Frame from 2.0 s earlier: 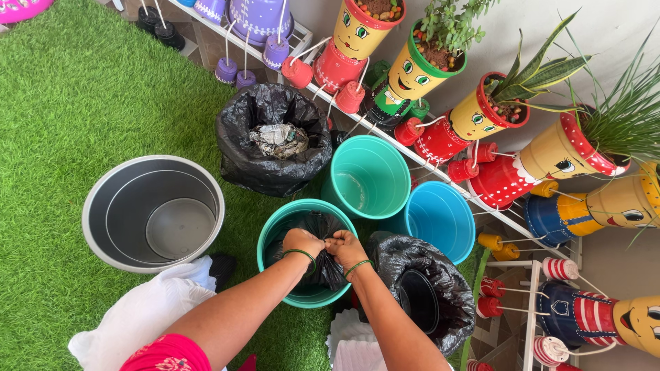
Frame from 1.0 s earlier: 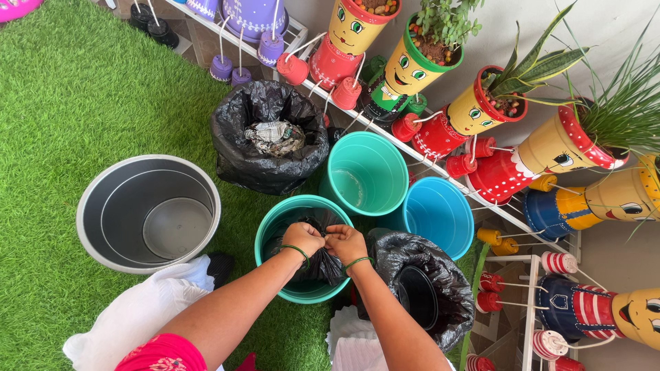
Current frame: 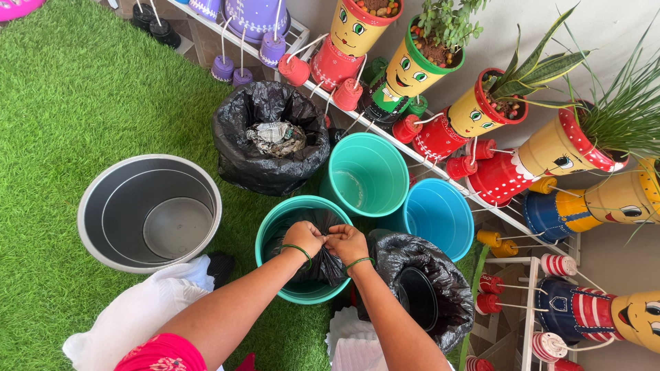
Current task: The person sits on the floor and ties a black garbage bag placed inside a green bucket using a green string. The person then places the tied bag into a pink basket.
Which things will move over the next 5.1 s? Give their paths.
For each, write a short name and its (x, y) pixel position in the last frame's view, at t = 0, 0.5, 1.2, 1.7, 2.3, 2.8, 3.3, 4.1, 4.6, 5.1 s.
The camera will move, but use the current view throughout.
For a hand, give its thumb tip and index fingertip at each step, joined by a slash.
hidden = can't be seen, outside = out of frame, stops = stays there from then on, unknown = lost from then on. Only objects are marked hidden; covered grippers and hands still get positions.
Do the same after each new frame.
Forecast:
left hand: (325, 239)/(318, 239) (322, 240)/(318, 239) (321, 237)/(317, 238) (320, 238)/(316, 239) (313, 239)/(308, 242) (315, 239)/(309, 243) (317, 240)/(308, 244) (310, 246)/(308, 246) (308, 246)/(308, 245) (315, 256)/(307, 242)

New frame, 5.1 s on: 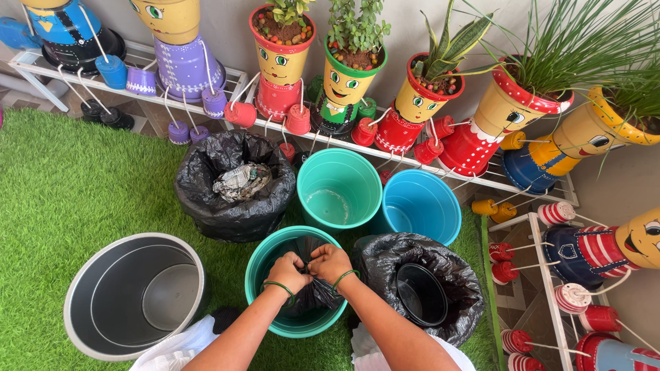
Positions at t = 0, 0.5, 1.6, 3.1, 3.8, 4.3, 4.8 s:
left hand: (310, 280)/(300, 269) (305, 274)/(299, 268) (296, 253)/(295, 259) (287, 233)/(299, 248) (287, 230)/(302, 252) (295, 223)/(312, 242) (304, 220)/(317, 240)

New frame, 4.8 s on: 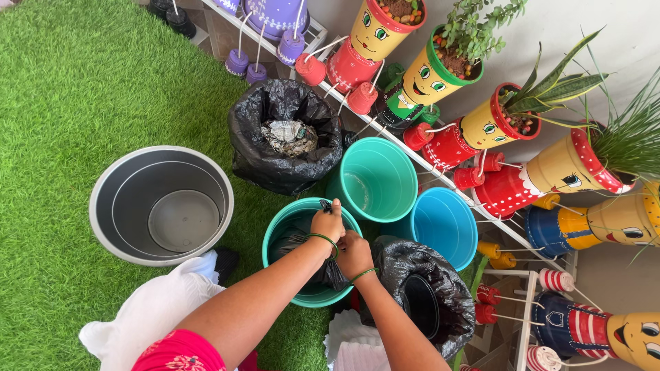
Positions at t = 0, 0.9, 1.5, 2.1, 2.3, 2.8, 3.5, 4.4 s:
left hand: (337, 200)/(340, 223) (336, 252)/(327, 243) (334, 253)/(328, 249) (332, 257)/(327, 253) (331, 258)/(326, 253) (336, 261)/(330, 248) (334, 254)/(329, 250) (329, 256)/(324, 251)

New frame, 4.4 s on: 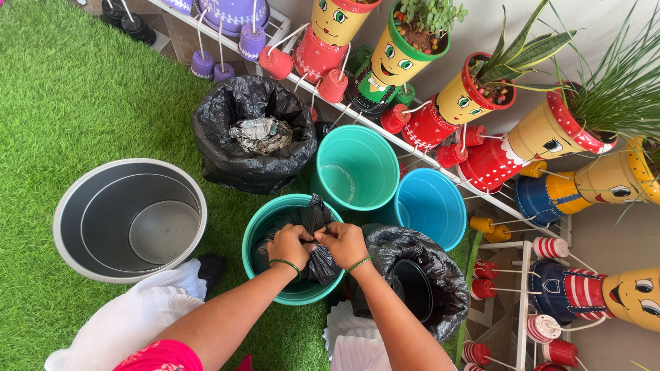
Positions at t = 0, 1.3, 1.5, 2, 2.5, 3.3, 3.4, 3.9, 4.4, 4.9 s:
knotted black garbage bag: (316, 256) (314, 255) (314, 255) (312, 254) (312, 253) (312, 240) (312, 240) (310, 238) (301, 237) (294, 237)
left hand: (314, 247)/(309, 243) (314, 228)/(306, 234) (315, 229)/(309, 235) (316, 230)/(305, 239) (315, 231)/(308, 241) (320, 229)/(314, 238) (320, 231)/(314, 237) (305, 243)/(304, 232) (292, 252)/(294, 243) (302, 269)/(298, 247)
right hand: (318, 235)/(322, 235) (319, 246)/(319, 234) (313, 245)/(316, 236) (312, 243)/(316, 241) (312, 246)/(316, 244) (314, 242)/(318, 239) (314, 240)/(317, 238) (310, 246)/(318, 240) (307, 248)/(316, 240) (303, 250)/(313, 245)

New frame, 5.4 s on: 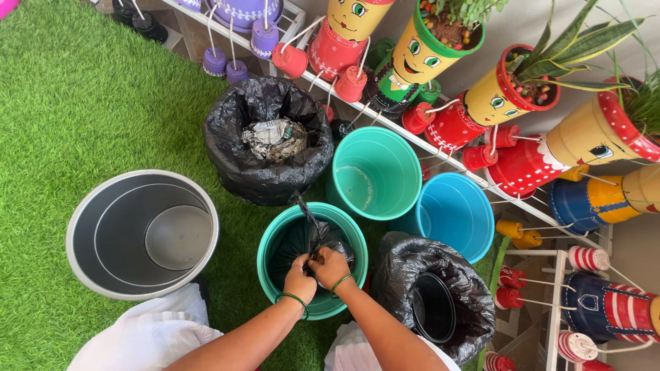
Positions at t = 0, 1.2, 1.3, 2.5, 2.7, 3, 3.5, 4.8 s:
knotted black garbage bag: (312, 247) (315, 247) (314, 246) (319, 247) (319, 249) (320, 250) (322, 249) (330, 251)
left hand: (309, 281)/(308, 254) (313, 262)/(310, 261) (310, 265)/(311, 261) (316, 270)/(313, 270) (318, 271)/(315, 271) (321, 276)/(319, 276) (325, 278)/(321, 274) (326, 288)/(324, 280)
right hand: (310, 263)/(318, 261) (314, 266)/(317, 260) (314, 265)/(317, 260) (322, 262)/(331, 268) (323, 262)/(332, 269) (324, 266)/(336, 274) (330, 271)/(343, 279) (338, 276)/(341, 280)

